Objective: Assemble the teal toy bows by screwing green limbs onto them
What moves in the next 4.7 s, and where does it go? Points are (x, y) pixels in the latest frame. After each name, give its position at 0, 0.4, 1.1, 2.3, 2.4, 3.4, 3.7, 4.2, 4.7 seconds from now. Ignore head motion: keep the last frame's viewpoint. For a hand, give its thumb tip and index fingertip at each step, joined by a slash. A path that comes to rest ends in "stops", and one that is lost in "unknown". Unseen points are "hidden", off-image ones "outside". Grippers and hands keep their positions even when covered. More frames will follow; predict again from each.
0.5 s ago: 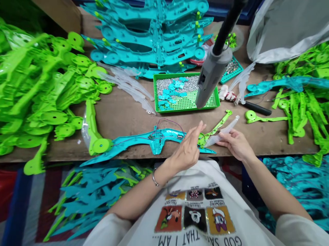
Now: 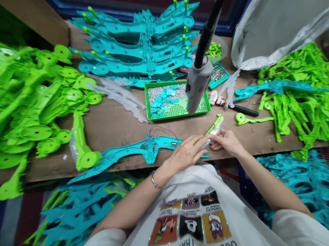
translucent plastic blade insert: (214, 135) (213, 133) (214, 134) (213, 135) (212, 136) (213, 139) (210, 141) (215, 138) (214, 135)
green limb cover half: (253, 120) (253, 120) (249, 128) (212, 131) (211, 132) (212, 132) (212, 131) (213, 133) (210, 132)
left hand: (203, 150)/(209, 136) (204, 150)/(208, 141) (205, 151)/(210, 138) (206, 150)/(204, 133) (207, 150)/(204, 133) (205, 150)/(207, 135) (206, 150)/(205, 132) (198, 151)/(197, 143) (198, 150)/(197, 143)
right hand: (207, 136)/(212, 138) (218, 117)/(222, 124) (243, 130)/(238, 126) (220, 115)/(220, 113) (220, 115)/(220, 113) (218, 121)/(219, 123) (210, 133)/(211, 132) (209, 135)/(212, 130) (196, 150)/(200, 142)

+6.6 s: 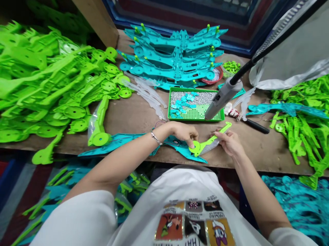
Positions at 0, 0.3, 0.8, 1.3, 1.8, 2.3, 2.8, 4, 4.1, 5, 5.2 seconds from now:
translucent plastic blade insert: (211, 146) (213, 142) (211, 143) (210, 140) (211, 140) hidden hidden (213, 137) (212, 139) (210, 140) (214, 135)
green limb cover half: (211, 139) (211, 138) (208, 139) (208, 136) (208, 136) (210, 133) (202, 141) (210, 134) (211, 134) (208, 136) (211, 132)
gray electric screwdriver: (224, 96) (224, 96) (234, 92) (232, 95) (236, 93) (235, 138) (234, 123) (255, 115) (253, 121) (232, 118) (250, 96)
left hand: (193, 151)/(195, 147) (194, 147)/(196, 141) (200, 161)/(197, 142) (200, 158)/(197, 140) (201, 157)/(197, 139) (200, 157)/(198, 140) (200, 157)/(197, 139) (205, 155)/(207, 143) stops
right hand: (215, 133)/(216, 130) (222, 127)/(229, 123) (210, 105)/(216, 95) (212, 98)/(215, 101) (214, 99)/(218, 97) (205, 142)/(206, 149) (205, 130)/(207, 122) (225, 119)/(225, 125) (226, 125)/(227, 127) (211, 129)/(214, 123) (227, 103)/(233, 98)

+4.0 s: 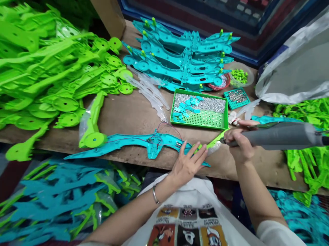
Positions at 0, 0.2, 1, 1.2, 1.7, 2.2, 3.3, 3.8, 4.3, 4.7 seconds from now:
translucent plastic blade insert: (215, 146) (214, 148) (212, 149) (217, 144) (216, 146) (215, 146) (217, 146) (217, 145) (216, 148) (239, 155)
green limb cover half: (213, 142) (214, 143) (210, 144) (214, 140) (214, 141) (214, 141) (214, 141) (215, 142) (213, 144) (236, 151)
teal bow body with green limbs and wires: (155, 143) (155, 143) (155, 143) (155, 143) (155, 143) (155, 143) (155, 143) (155, 143) (157, 142) (182, 155)
gray electric screwdriver: (275, 136) (269, 141) (244, 133) (269, 114) (257, 110) (258, 112) (277, 119) (260, 114) (258, 107) (258, 107)
left hand: (205, 164)/(208, 152) (204, 164)/(208, 151) (205, 164)/(208, 152) (205, 164)/(208, 151) (204, 163)/(207, 151) (204, 163)/(208, 151) (207, 165)/(209, 151) (209, 168)/(209, 151) (157, 158)/(159, 151) (176, 160)/(176, 155)
right hand: (235, 132)/(234, 137) (234, 137)/(235, 139) (217, 139)/(220, 133) (238, 115)/(243, 110) (232, 110)/(233, 112) (232, 111)/(236, 108) (247, 118)/(250, 117) (239, 118)/(244, 112) (234, 126)/(262, 120) (209, 160)/(209, 154)

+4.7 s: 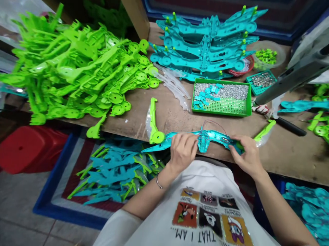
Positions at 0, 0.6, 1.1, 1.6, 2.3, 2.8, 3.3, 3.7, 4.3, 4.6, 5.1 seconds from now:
left hand: (198, 142)/(198, 138) (197, 136)/(197, 136) (207, 145)/(207, 141) (201, 141)/(210, 138) (205, 145)/(208, 141) (204, 141)/(208, 138) (204, 143)/(210, 142) (206, 140)/(207, 139) (207, 149)/(206, 145) (209, 149)/(211, 147) (206, 135)/(217, 128)
right hand: (230, 145)/(230, 139) (231, 144)/(230, 139) (224, 152)/(223, 144) (214, 153)/(210, 145) (216, 142)/(212, 136) (225, 138)/(226, 126) (225, 136)/(224, 134) (225, 143)/(220, 135) (212, 141)/(210, 138) (210, 147)/(216, 131) (217, 144)/(218, 130)

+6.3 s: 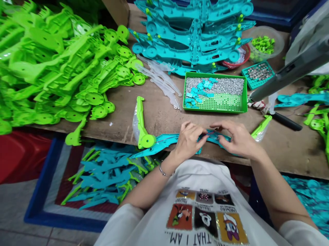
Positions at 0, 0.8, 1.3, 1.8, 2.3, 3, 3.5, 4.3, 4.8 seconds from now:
green limb cover half: (259, 130) (256, 132) (255, 132) (254, 131) (255, 131) (247, 146) stops
teal bow cover half: (195, 55) (195, 55) (195, 55) (195, 55) (195, 55) (195, 55) (195, 55) (195, 55) (194, 44)
left hand: (207, 136)/(206, 135) (207, 154)/(210, 139) (200, 157)/(207, 138) (199, 158)/(206, 138) (199, 157)/(206, 138) (200, 153)/(208, 136) (200, 150)/(206, 135) (203, 147)/(207, 132) (204, 148)/(206, 132)
right hand: (219, 136)/(210, 128) (215, 133)/(209, 134) (208, 132)/(203, 131) (207, 133)/(203, 133) (209, 131)/(203, 128) (207, 127)/(207, 125) (206, 131)/(207, 126) (215, 84)/(208, 79) (200, 51)/(200, 42)

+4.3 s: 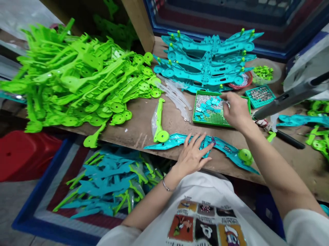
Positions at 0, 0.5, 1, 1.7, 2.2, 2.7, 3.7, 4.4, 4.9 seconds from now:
teal bow cover half: (206, 75) (206, 70) (225, 100) (254, 146) (254, 145) (260, 148) (222, 146) (213, 150) (213, 150)
left hand: (210, 158)/(214, 144) (210, 159)/(213, 144) (209, 156)/(213, 144) (209, 158)/(214, 146) (207, 160)/(214, 149) (213, 163)/(219, 151) (216, 165)/(215, 154) (216, 168)/(213, 153) (215, 166)/(212, 154)
right hand: (223, 102)/(217, 97) (211, 75)/(211, 68) unknown

